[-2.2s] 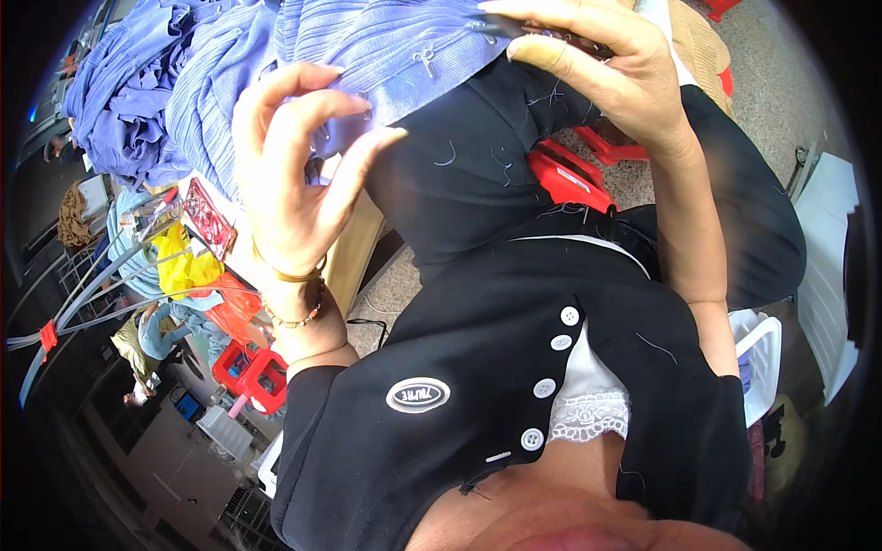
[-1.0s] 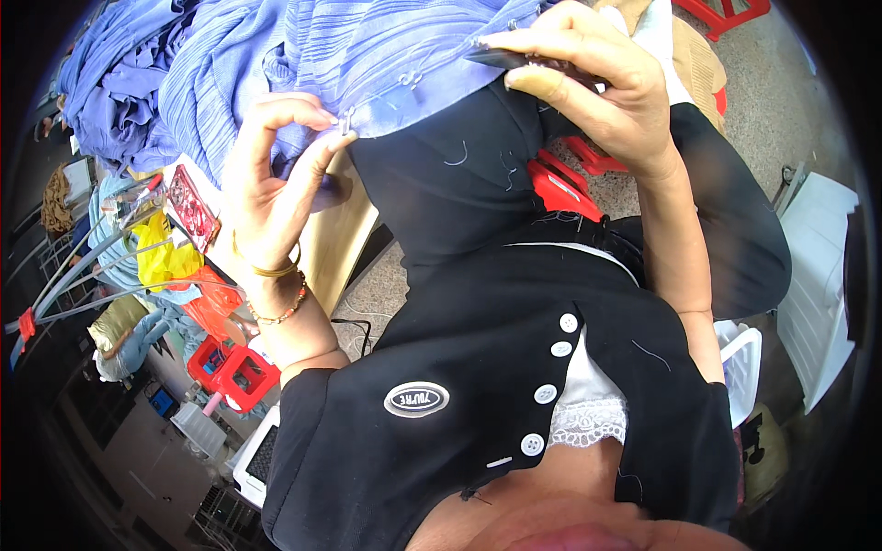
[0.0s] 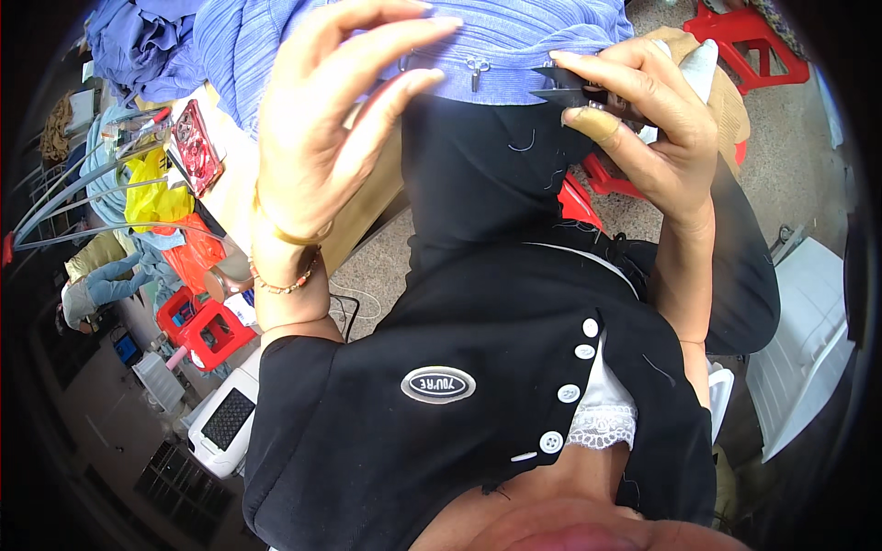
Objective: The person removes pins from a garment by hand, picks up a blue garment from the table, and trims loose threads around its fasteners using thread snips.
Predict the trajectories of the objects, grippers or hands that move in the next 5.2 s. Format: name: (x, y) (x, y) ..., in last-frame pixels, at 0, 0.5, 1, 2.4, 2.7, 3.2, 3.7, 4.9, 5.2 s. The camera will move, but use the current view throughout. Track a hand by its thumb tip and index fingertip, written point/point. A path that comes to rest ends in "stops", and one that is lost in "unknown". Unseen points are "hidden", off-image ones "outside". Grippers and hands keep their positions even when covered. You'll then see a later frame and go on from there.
blue ribbed garment with metal hooks: (475, 34) (460, 31) (446, 35) (501, 12) (529, 5) (555, 23) (558, 21) (478, 25) (458, 19)
dark thread snips: (590, 92) (572, 69) (538, 63) (644, 78) (651, 82) (632, 86) (598, 79) (663, 49) (604, 26)
left hand: (415, 69)/(444, 24) (423, 64)/(423, 44) (414, 62)/(404, 47) (494, 76)/(507, 51) (501, 67)/(528, 41) (522, 41)/(532, 31) (523, 28)/(533, 21) (375, 8)/outside outside
right hand: (573, 127)/(561, 65) (565, 103)/(539, 32) (545, 87)/(524, 24) (620, 94)/(631, 40) (624, 101)/(637, 45) (613, 105)/(622, 48) (585, 93)/(588, 39) (627, 84)/(633, 70) (579, 46)/(575, 46)

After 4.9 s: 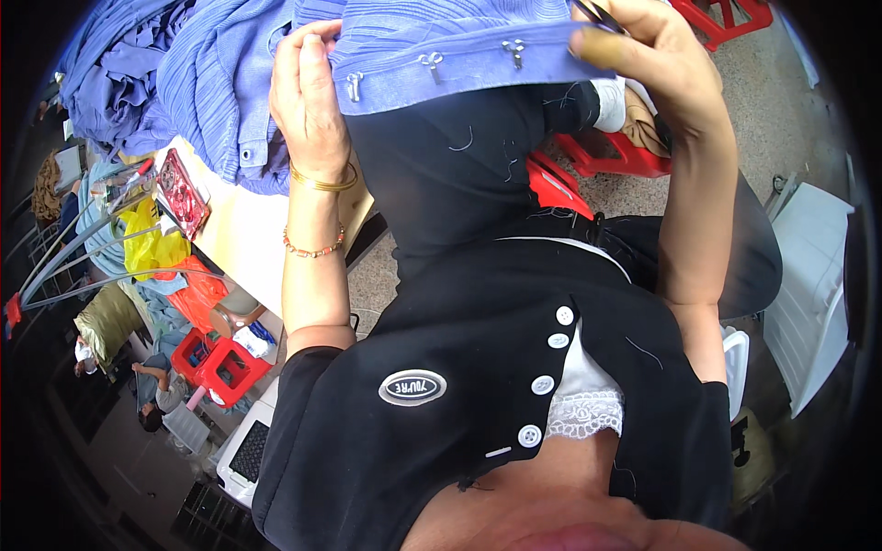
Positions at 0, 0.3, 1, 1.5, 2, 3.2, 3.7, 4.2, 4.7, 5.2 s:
blue ribbed garment with metal hooks: (407, 34) (394, 32) (399, 33) (403, 33) (389, 42) (402, 35) (390, 30) (386, 35) (356, 39) (359, 34)
dark thread snips: (595, 14) (534, 5) (595, 20) (597, 36) (525, 49) hidden (566, 38) (564, 47) (483, 65) (472, 64)
left hand: (311, 39)/(336, 20) (335, 23)/(343, 13) (424, 105)/(449, 78) (412, 114)/(443, 94) (387, 103)/(374, 86) (326, 17)/(333, 17) (315, 19)/(310, 19) (388, 94)/(369, 76) (418, 87)/(381, 74) (429, 89)/(396, 74)
right hand: (565, 58)/(570, 43) (512, 32)/(511, 32) (547, 15)/(535, 1) (523, 16)/outside (495, 79)/(492, 6) (538, 35)/outside (536, 55)/(531, 8) (536, 73)/(534, 14) (489, 82)/(461, 9) (481, 84)/(443, 19)

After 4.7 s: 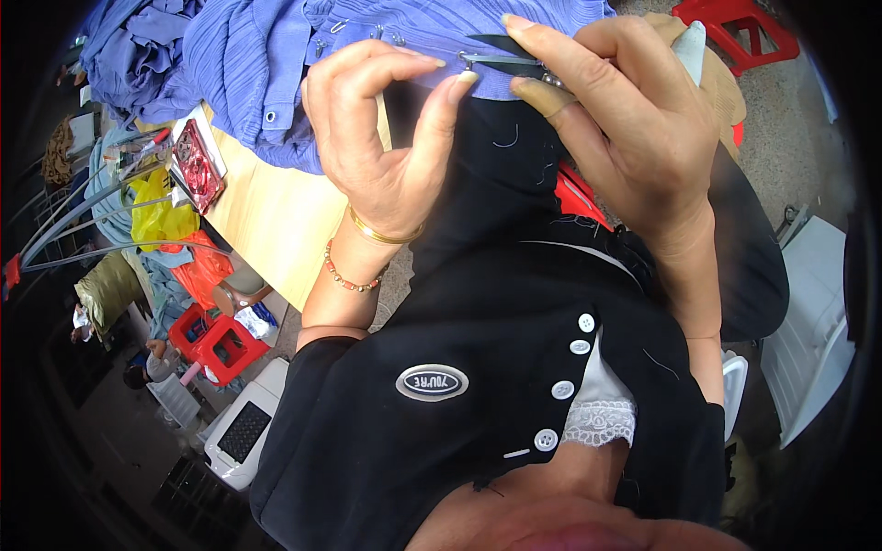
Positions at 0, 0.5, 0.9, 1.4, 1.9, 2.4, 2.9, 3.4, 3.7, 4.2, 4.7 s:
blue ribbed garment with metal hooks: (407, 23) (410, 19) (412, 19) (413, 21) (413, 19) (414, 19) (411, 14) (468, 23) (475, 10) outside outside
dark thread snips: (537, 66) (527, 64) (511, 60) (500, 57) (516, 60) (511, 56) (509, 56) (600, 29) (609, 19) (616, 37) (620, 47)
left hand: (462, 80)/(429, 62) (473, 83)/(444, 64) (475, 82)/(449, 67) (477, 82)/(451, 63) (476, 81)/(437, 53) (470, 80)/(435, 53) (468, 78)/(437, 30) (470, 81)/(439, 27) (460, 42)/outside (486, 56)/(469, 6) (511, 64)/(524, 18)
right hand: (538, 83)/(525, 8) (530, 85)/(506, 15) (532, 87)/(501, 32) (534, 84)/(498, 38) (537, 87)/(505, 35) (541, 85)/(500, 31) (537, 80)/(498, 31) (572, 52)/outside (591, 41)/(589, 1) (590, 50)/(589, 2) (590, 66)/(596, 14)

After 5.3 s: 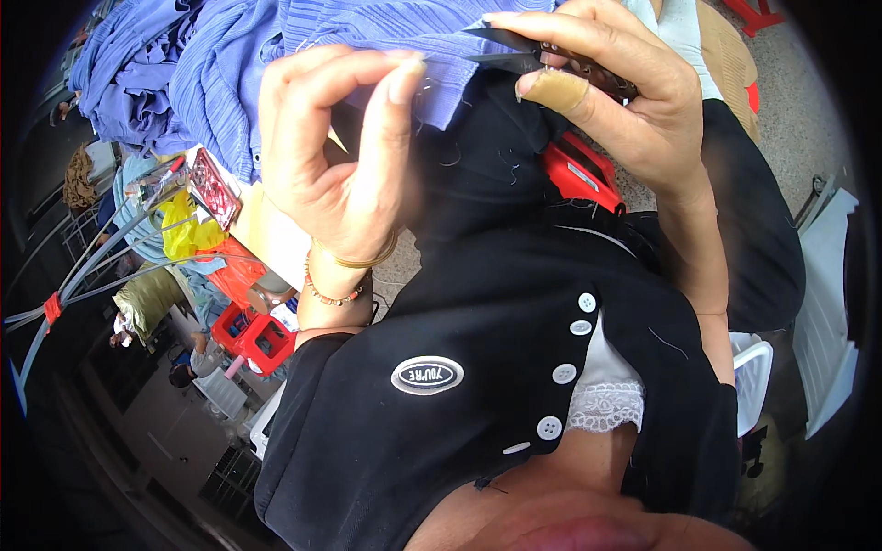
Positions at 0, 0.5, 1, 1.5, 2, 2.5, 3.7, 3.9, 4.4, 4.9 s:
blue ribbed garment with metal hooks: (379, 28) (393, 29) (403, 36) (376, 66) (376, 66) (376, 66) (338, 30) (319, 38) (327, 31) (315, 49)
dark thread snips: (549, 54) (502, 71) (484, 73) (523, 49) (550, 51) (561, 51) (527, 33) (495, 25) (455, 31) (447, 40)
left hand: (416, 75)/(398, 60) (369, 58)/(370, 42) (379, 58)/(382, 46) (322, 90)/(321, 64) (443, 124)/(396, 101) (464, 217)/(439, 215) (343, 59)/(336, 47) (324, 68)/(319, 53) (355, 65)/(347, 38) (331, 76)/(321, 64)
right hand: (522, 92)/(506, 20) (492, 105)/(468, 26) (483, 106)/(451, 37) (507, 77)/(484, 21) (527, 75)/(512, 13) (531, 82)/(519, 19) (510, 71)/(477, 4) (491, 69)/outside (469, 68)/(404, 13) (460, 83)/(401, 27)

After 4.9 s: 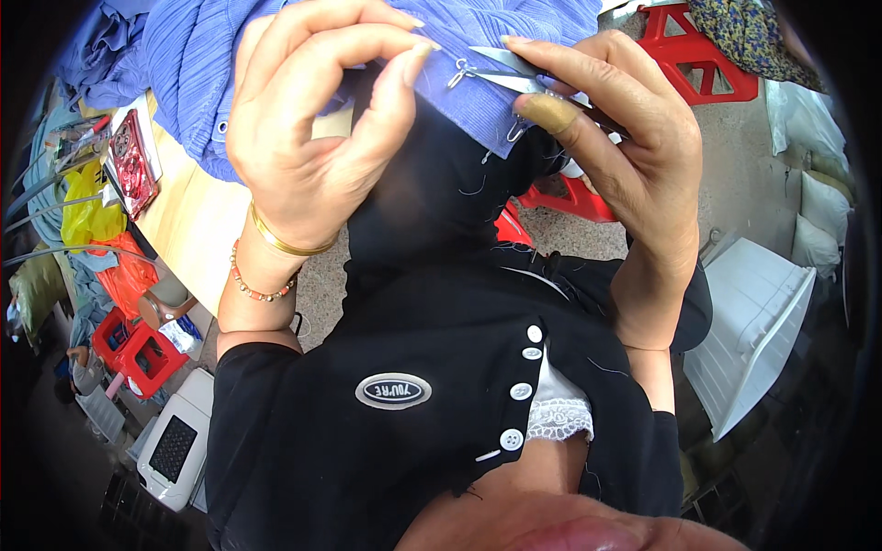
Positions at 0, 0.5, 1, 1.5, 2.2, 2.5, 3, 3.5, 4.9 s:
blue ribbed garment with metal hooks: (455, 23) (447, 22) (451, 23) (484, 49) outside outside outside outside (582, 48)
dark thread snips: (544, 83) (545, 87) (539, 80) (602, 64) (716, 107) (687, 91) (674, 89) (680, 82) (718, 85)
left hand: (400, 56)/(408, 40) (425, 94)/(426, 65) (425, 97)/(428, 65) (444, 119)/(506, 76) (654, 21)/(646, 29) (644, 19)/(640, 28) (643, 14)/(634, 34) (640, 7)/(638, 21) (545, 10)/(546, 13)
right hand: (529, 121)/(512, 50) (531, 117)/(508, 54) (520, 107)/(509, 45) (596, 94)/(598, 51) (676, 111)/(719, 78) (653, 94)/(692, 59) (644, 98)/(682, 53) (663, 88)/(684, 51) (687, 85)/(677, 61)

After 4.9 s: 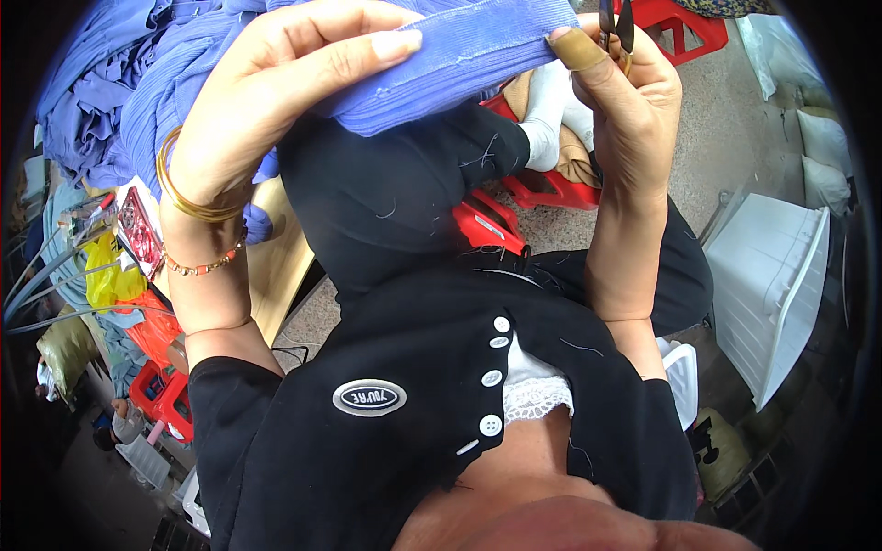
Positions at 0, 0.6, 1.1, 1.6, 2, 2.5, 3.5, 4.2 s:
blue ribbed garment with metal hooks: (427, 62) (378, 52) (346, 53) (371, 88) (364, 85) (351, 90) (343, 84) (350, 80)
dark thread snips: (616, 30) (711, 62) (715, 73) (749, 85) (653, 47) (536, 80) (440, 143) (436, 141)
left hand: (381, 44)/(402, 38) (303, 61)/(325, 60) (271, 79)/(286, 73) (294, 95)/(329, 78) (318, 158)/(323, 110) (354, 151)/(355, 123) (354, 144)/(342, 131) (349, 134)/(337, 125)
right hand: (576, 46)/(564, 24) (688, 70)/(675, 46) (694, 76)/(684, 59) (728, 83)/(720, 75) (635, 42)/(631, 50) (514, 88)/(522, 39) (422, 164)/(429, 98) (417, 165)/(431, 97)

